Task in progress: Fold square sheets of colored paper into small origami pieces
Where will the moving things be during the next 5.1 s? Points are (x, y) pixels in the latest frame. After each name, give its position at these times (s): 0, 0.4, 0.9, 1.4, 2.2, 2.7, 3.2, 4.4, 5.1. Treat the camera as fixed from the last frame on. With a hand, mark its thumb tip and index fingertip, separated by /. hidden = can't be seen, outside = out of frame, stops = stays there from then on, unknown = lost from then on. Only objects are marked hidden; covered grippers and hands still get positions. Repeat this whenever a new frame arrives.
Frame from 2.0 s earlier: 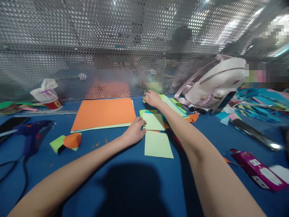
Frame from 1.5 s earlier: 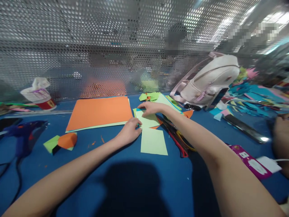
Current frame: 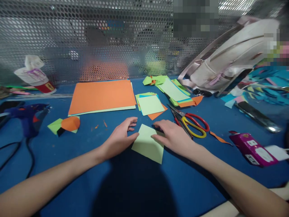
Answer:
light green paper square: (149, 143) (148, 140) (148, 142) (147, 143) (143, 142) (143, 142) (144, 140) (143, 135) (141, 137)
left hand: (138, 133)/(138, 119) (136, 135)/(138, 123) (136, 136)/(140, 128) (138, 137)/(140, 129) (136, 131)/(136, 124) (132, 128)/(137, 127) (131, 124)/(132, 123) (132, 125)/(130, 128) (129, 126)/(131, 128)
right hand: (154, 135)/(153, 130) (153, 134)/(150, 130) (150, 133)/(145, 123) (152, 133)/(150, 130) (147, 128)/(150, 132) (149, 126)/(151, 132) (151, 126)/(154, 132) (149, 136)/(150, 133) (151, 134)/(151, 137)

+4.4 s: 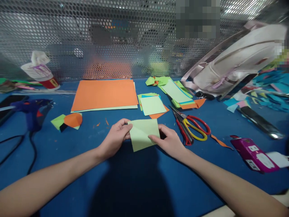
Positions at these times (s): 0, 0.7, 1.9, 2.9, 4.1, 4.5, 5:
left hand: (135, 123)/(132, 126) (131, 124)/(133, 127) (133, 136)/(137, 134) (136, 144)/(138, 146) (142, 146)/(135, 146) (143, 146)/(136, 145) (144, 145)/(143, 140)
right hand: (151, 135)/(152, 133) (152, 133)/(152, 137) (153, 135)/(150, 137) (149, 139)/(148, 140) (155, 135)/(153, 139) (164, 135)/(164, 138) (133, 170)/(136, 136)

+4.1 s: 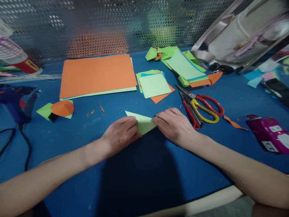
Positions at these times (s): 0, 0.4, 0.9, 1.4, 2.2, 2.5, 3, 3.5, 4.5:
light green paper square: (144, 124) (145, 123) (145, 119) (140, 119) (142, 123) (140, 123) (147, 122) (142, 124) (148, 109)
left hand: (142, 133)/(135, 134) (143, 133)/(135, 132) (144, 133)/(143, 127) (140, 133)/(137, 126) (140, 132)/(131, 123) (140, 133)/(134, 114) (149, 151)/(148, 124) (140, 139)/(135, 115) (133, 106)/(129, 97)
right hand: (156, 120)/(155, 124) (167, 119)/(167, 123) (133, 159)/(134, 123) (132, 159)/(137, 122) (143, 154)/(149, 119) (141, 163)/(144, 127) (141, 158)/(148, 124) (145, 159)/(154, 124) (160, 117)/(160, 124)

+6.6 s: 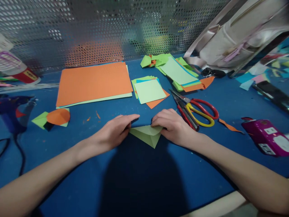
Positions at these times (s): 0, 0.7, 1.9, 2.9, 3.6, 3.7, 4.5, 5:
light green paper square: (149, 134) (148, 137) (146, 139) (149, 139) (151, 140) stops
left hand: (127, 127)/(138, 117) (127, 128)/(135, 128) (128, 128)/(132, 131) (131, 129)/(132, 133) (131, 129)/(134, 133) (131, 129)/(134, 133) (139, 144)/(147, 145) (145, 146)/(148, 147)
right hand: (159, 124)/(154, 129) (152, 129)/(147, 130) (154, 134)/(153, 136) (156, 134)/(149, 132) (160, 134)/(155, 133) (159, 134)/(156, 133) (159, 137)/(158, 138) (161, 139)/(158, 138)

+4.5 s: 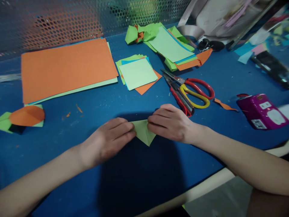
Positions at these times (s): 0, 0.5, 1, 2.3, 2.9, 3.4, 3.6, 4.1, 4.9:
light green paper square: (144, 131) (144, 133) (145, 130) (144, 128) (147, 129) (146, 123) (146, 123) (144, 128) (145, 129)
left hand: (128, 138)/(138, 137) (135, 139)/(139, 138) (135, 137)/(141, 137) (143, 151)/(147, 143) (150, 163)/(149, 145) (148, 159)/(155, 146) (148, 158)/(150, 146) (147, 161)/(147, 145) (147, 159)/(145, 146)
right hand: (150, 126)/(150, 127) (152, 128)/(149, 128) (153, 132)/(153, 133) (154, 131)/(152, 131) (163, 132)/(151, 126) (134, 179)/(132, 128) (136, 179)/(136, 127) (146, 166)/(147, 121) (141, 166)/(141, 123)

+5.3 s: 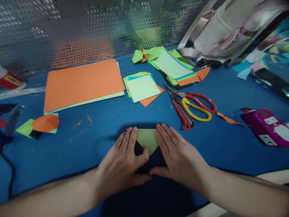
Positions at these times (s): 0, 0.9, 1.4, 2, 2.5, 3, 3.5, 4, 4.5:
light green paper square: (147, 139) (147, 138) (148, 141) (151, 140) (148, 143) (147, 141) (150, 138) (144, 148) (148, 141)
left hand: (147, 175)/(145, 149) (151, 192)/(153, 149) (150, 166)/(150, 135) (145, 161)/(150, 141) (147, 162)/(150, 142) (139, 155)/(144, 134) (131, 135)/(131, 118) (131, 139)/(133, 119) (133, 145)/(139, 123)
right hand: (148, 171)/(155, 132) (149, 180)/(146, 135) (148, 176)/(147, 132) (180, 120)/(172, 109) (153, 149)/(145, 131) (151, 157)/(147, 133) (157, 130)/(159, 139) (153, 136)/(153, 127) (159, 130)/(157, 130)

